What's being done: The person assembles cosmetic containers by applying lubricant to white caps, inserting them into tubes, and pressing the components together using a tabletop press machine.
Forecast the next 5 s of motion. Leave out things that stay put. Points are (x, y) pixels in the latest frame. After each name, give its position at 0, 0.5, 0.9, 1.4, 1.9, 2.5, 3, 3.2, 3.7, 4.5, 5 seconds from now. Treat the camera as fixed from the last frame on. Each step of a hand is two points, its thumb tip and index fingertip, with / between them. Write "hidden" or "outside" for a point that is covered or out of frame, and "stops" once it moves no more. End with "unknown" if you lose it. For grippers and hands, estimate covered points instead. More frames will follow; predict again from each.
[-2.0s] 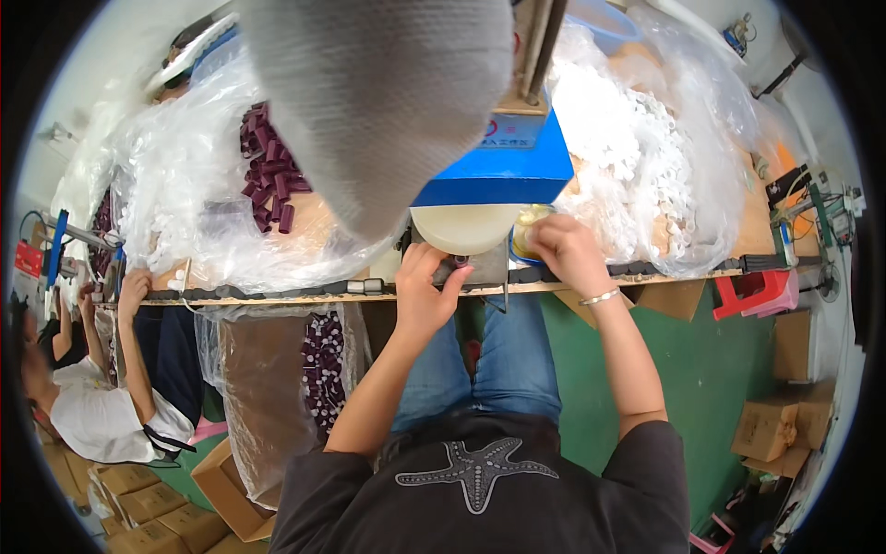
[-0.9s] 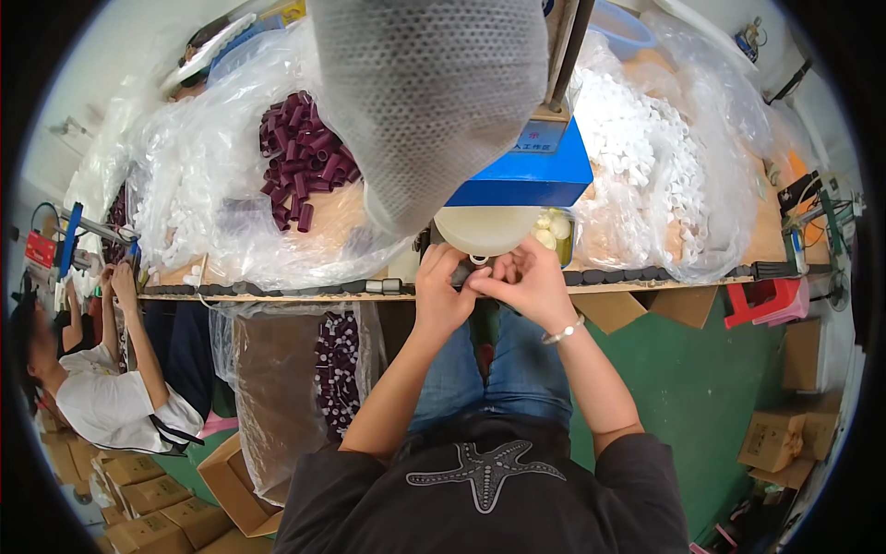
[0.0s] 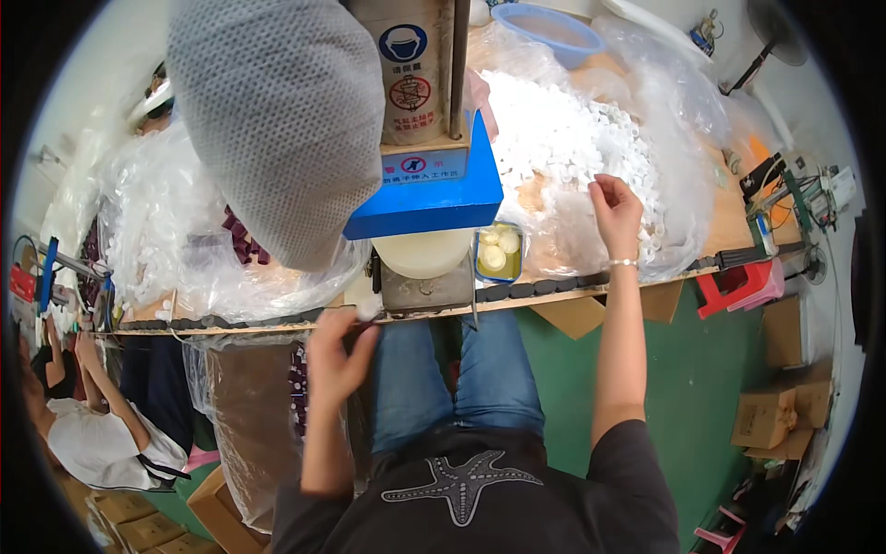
purple tube: hidden hidden (263, 243) (328, 280) (360, 288) (379, 289) (408, 281) (420, 287) (412, 291) (418, 288) (423, 285)
white cap: hidden hidden hidden hidden hidden hidden hidden hidden hidden (492, 255) (438, 278)
left hand: (371, 334)/(362, 317) (297, 396)/(290, 399) (271, 245)/(264, 246) (331, 290)/(327, 266) (369, 299)/(360, 275) (387, 300)/(377, 276) (409, 291)/(401, 269) (422, 296)/(420, 276) (417, 297)/(417, 283) (419, 297)/(420, 281) (423, 295)/(421, 274)
right hand: (588, 185)/(590, 180) (518, 162)/(534, 158) (541, 172)/(542, 163) (436, 283)/(424, 280) (427, 291)/(418, 284) (428, 294)/(429, 283) (452, 306)/(451, 277) (482, 324)/(478, 297) (608, 254)/(611, 246) (504, 261)/(506, 258) (453, 274)/(453, 262)

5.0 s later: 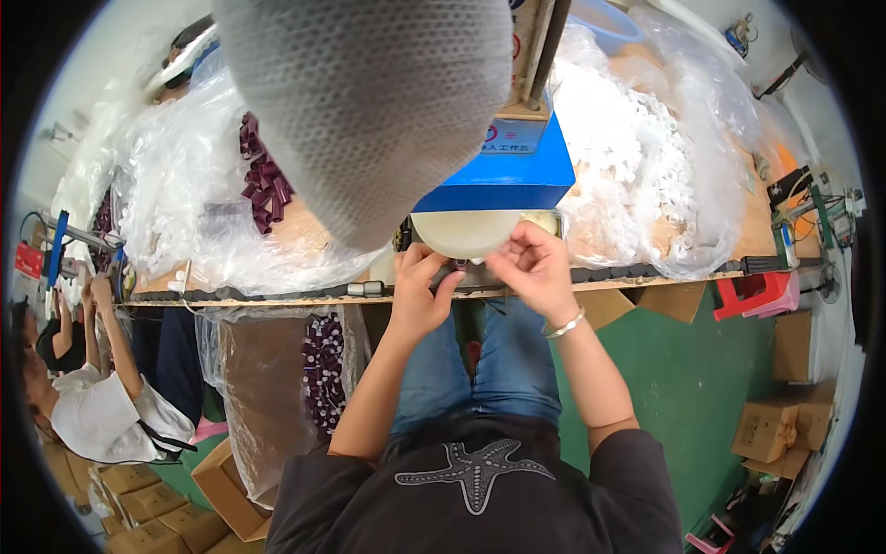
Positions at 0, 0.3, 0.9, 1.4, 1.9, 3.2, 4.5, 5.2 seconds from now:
purple tube: (458, 265) (458, 269) (413, 295) (377, 316) hidden hidden hidden hidden
white cap: (478, 259) (462, 262) (418, 289) (385, 309) hidden hidden hidden hidden
white cap: hidden hidden hidden hidden hidden hidden (544, 237) (459, 262)
left hand: (456, 275)/(456, 252) (457, 276)/(458, 254) (464, 283)/(451, 255) (381, 332)/(373, 317) (295, 204)/(295, 196) (470, 270)/(459, 255) (471, 274)/(461, 255) (463, 272)/(459, 251)
right hand: (493, 255)/(494, 243) (464, 267)/(468, 248) (552, 313)/(553, 293) (568, 178)/(569, 170) (575, 166)/(575, 158) (510, 299)/(514, 271) (556, 241)/(554, 234) (461, 269)/(468, 261)

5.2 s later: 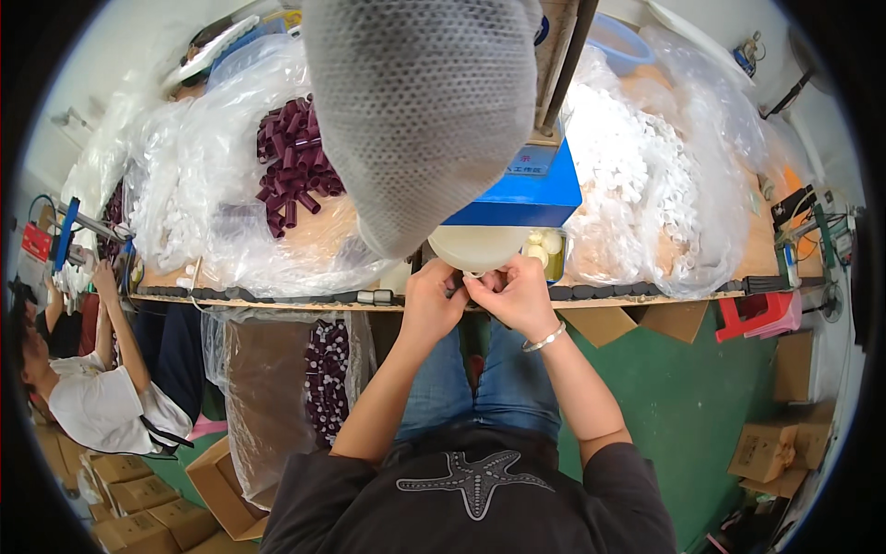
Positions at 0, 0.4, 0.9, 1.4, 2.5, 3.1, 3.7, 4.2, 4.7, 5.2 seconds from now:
purple tube: hidden hidden hidden hidden (339, 229) (402, 272) (453, 280) (464, 277) stops
white cap: hidden hidden hidden hidden hidden hidden hidden hidden (638, 247) (536, 254)
left hand: (471, 285)/(468, 264) (474, 284)/(469, 263) (448, 307)/(435, 275) (465, 283)/(457, 266) (343, 238)/(344, 218) (406, 284)/(393, 262) (473, 283)/(464, 268) (473, 284)/(470, 265) (468, 287)/(470, 267) (466, 286)/(466, 261)
right hand: (469, 281)/(477, 274) (476, 290)/(481, 274) (539, 353)/(536, 334) (569, 194)/(567, 185) (466, 281)/(475, 273) (506, 277)/(515, 257) (671, 233)/(675, 223) (670, 236)/(669, 231) (619, 235)/(619, 229) (545, 259)/(546, 256)

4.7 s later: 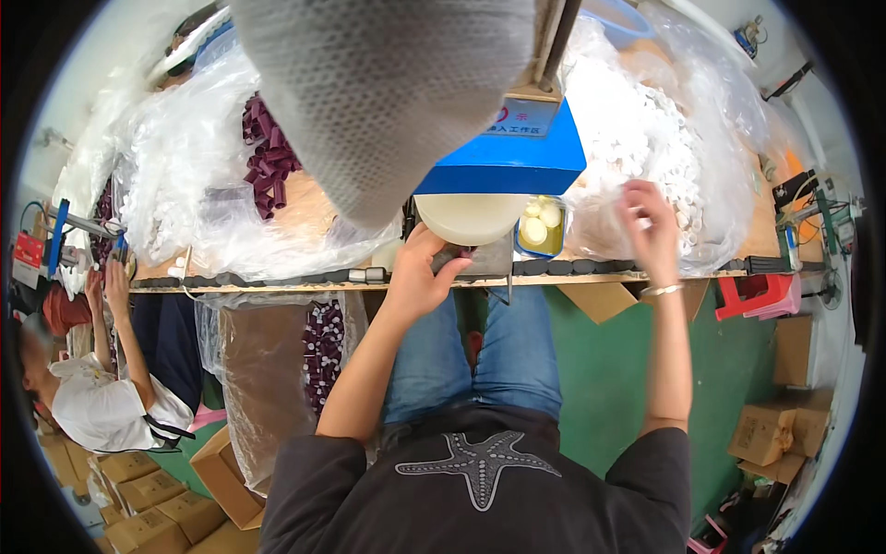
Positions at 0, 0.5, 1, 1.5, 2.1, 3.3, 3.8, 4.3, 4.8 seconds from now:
white cap: (642, 222) (537, 227) (482, 248) (467, 246) (466, 249) hidden hidden hidden hidden
clear plastic bag of purple tubes: (256, 198) (256, 198) (256, 198) (256, 198) (256, 198) (256, 198) (277, 161) (274, 176) (274, 176)
left hand: (466, 262)/(468, 241) (464, 261)/(463, 235) (465, 262)/(463, 240) (457, 262)/(463, 235) (464, 274)/(449, 244) (325, 244)/(292, 220) (420, 162)/(420, 127) (315, 177)/(311, 161) (323, 181)/(314, 166)
right hand: (623, 209)/(622, 203) (546, 233)/(547, 229) (499, 243)/(500, 228) (467, 261)/(474, 240) (587, 282)/(590, 270) (610, 230)/(608, 224) (607, 231)/(605, 227) (609, 232)/(606, 228) (612, 262)/(608, 251)

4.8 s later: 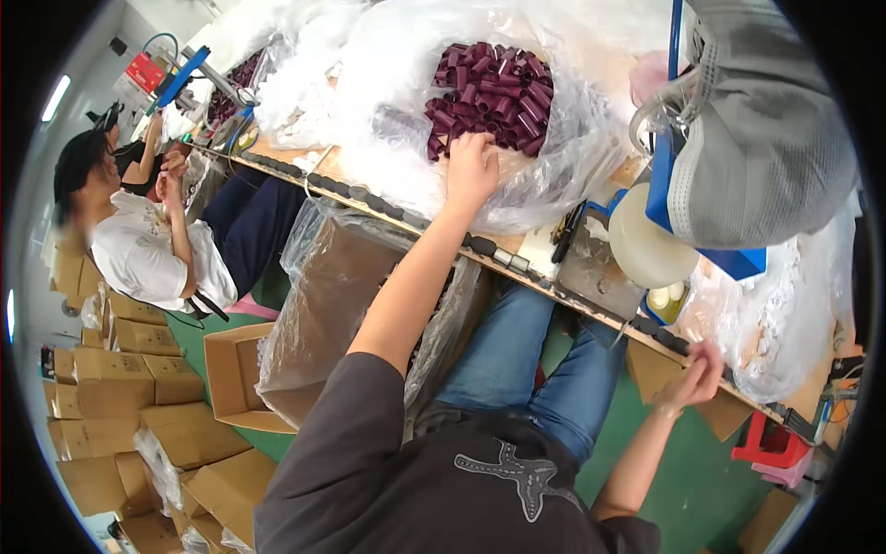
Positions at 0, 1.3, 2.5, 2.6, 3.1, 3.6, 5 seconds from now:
purple tube: hidden hidden hidden hidden hidden (496, 138) (498, 180)
left hand: (492, 155)/(490, 138) (483, 132)/(466, 112) (486, 151)/(481, 131) (485, 152)/(482, 134) (474, 145)/(463, 120) (500, 154)/(488, 136) (504, 191)/(497, 168)
right hand: (701, 352)/(702, 341) (312, 551)/(281, 483) (729, 371)/(725, 352) (771, 336)/(771, 329) (744, 336)/(748, 320) (750, 344)/(755, 334) (755, 324)/(760, 315)

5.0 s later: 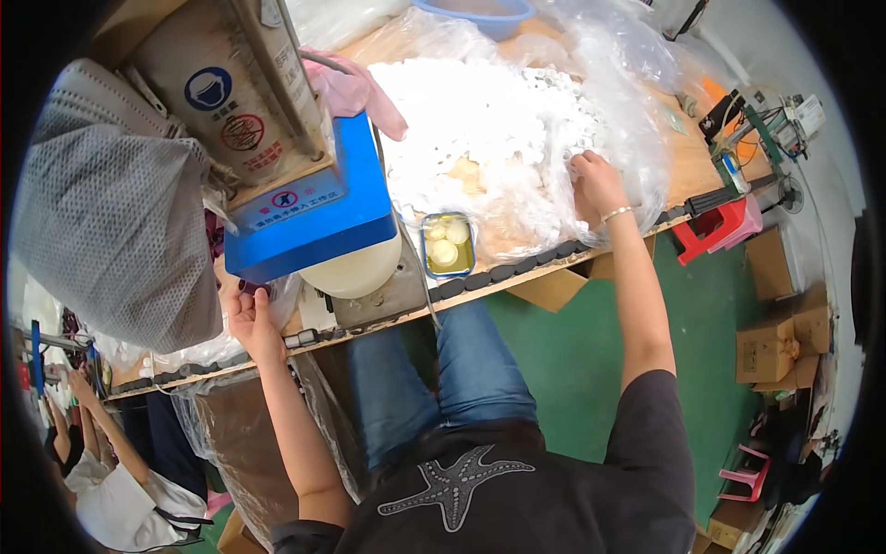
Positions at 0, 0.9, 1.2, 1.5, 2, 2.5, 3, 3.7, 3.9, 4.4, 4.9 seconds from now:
purple tube: (251, 285) (265, 281) (262, 284) (259, 286) (262, 286) (371, 296) stops
white plastic insert: hidden hidden (463, 203) (374, 298) (376, 295) hidden hidden hidden hidden hidden hidden
left hand: (259, 290)/(244, 276) (269, 290)/(255, 274) (268, 292)/(253, 276) (274, 291)/(258, 272) (272, 293)/(254, 275) (379, 301)/(370, 282) (383, 303)/(368, 288) stops
right hand: (576, 176)/(573, 165) (527, 157)/(528, 152) (473, 201)/(464, 190) (382, 295)/(378, 289) (384, 300)/(382, 291) (505, 274)/(503, 252) (501, 290)/(500, 274) (586, 220)/(586, 211) (595, 200)/(589, 189) (573, 196)/(580, 186) (454, 257)/(447, 249)

